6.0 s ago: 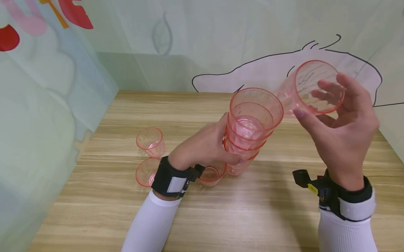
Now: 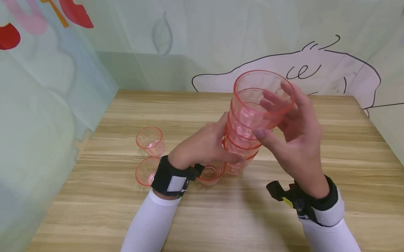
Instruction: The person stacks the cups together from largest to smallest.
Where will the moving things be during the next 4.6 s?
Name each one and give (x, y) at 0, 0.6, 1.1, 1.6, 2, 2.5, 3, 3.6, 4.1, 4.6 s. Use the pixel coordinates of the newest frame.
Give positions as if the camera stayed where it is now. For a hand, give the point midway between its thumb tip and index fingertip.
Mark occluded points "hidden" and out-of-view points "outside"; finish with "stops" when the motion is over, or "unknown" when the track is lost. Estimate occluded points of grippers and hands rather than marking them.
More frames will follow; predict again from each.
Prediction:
clear pink plastic cup: (210, 172) (210, 172) (210, 172) (210, 172) (210, 172) (210, 172) (210, 172) (211, 170) (210, 168) (207, 160)
left hand: (234, 139) (233, 141) (230, 144) (225, 150) (222, 152) (220, 156) (216, 161) (214, 166) (211, 163) (208, 152)
right hand: (260, 107) (253, 111) (242, 117) (237, 121) (236, 123) (234, 128) (232, 130) (229, 134) stops

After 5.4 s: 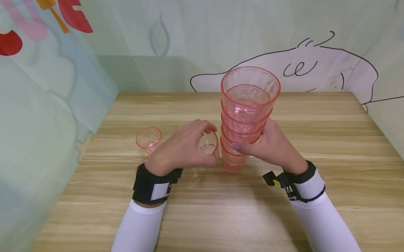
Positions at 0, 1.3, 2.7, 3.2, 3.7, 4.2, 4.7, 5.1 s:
clear pink plastic cup: (205, 148) (201, 135) (194, 124) (192, 117) (190, 111) (182, 100) (175, 88) (175, 86)
left hand: (208, 144) (202, 125) (193, 118) (188, 112) (183, 107) (170, 98) (156, 94) (152, 92)

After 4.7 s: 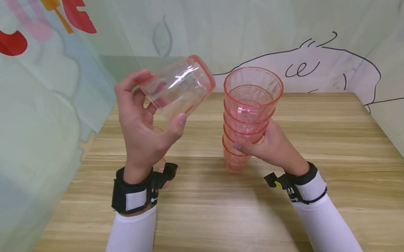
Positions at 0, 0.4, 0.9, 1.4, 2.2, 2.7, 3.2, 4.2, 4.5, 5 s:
clear pink plastic cup: (179, 88) (179, 86) (183, 88) (188, 88) hidden hidden hidden (245, 67) (245, 82) (248, 81)

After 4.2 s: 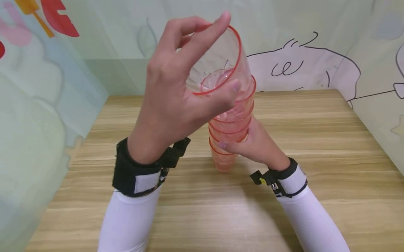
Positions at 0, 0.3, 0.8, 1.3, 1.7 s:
clear pink plastic cup: (220, 69) (223, 83) (226, 82) (230, 84) (235, 84)
left hand: (223, 53) (233, 68) (221, 72) (228, 96) (229, 99)

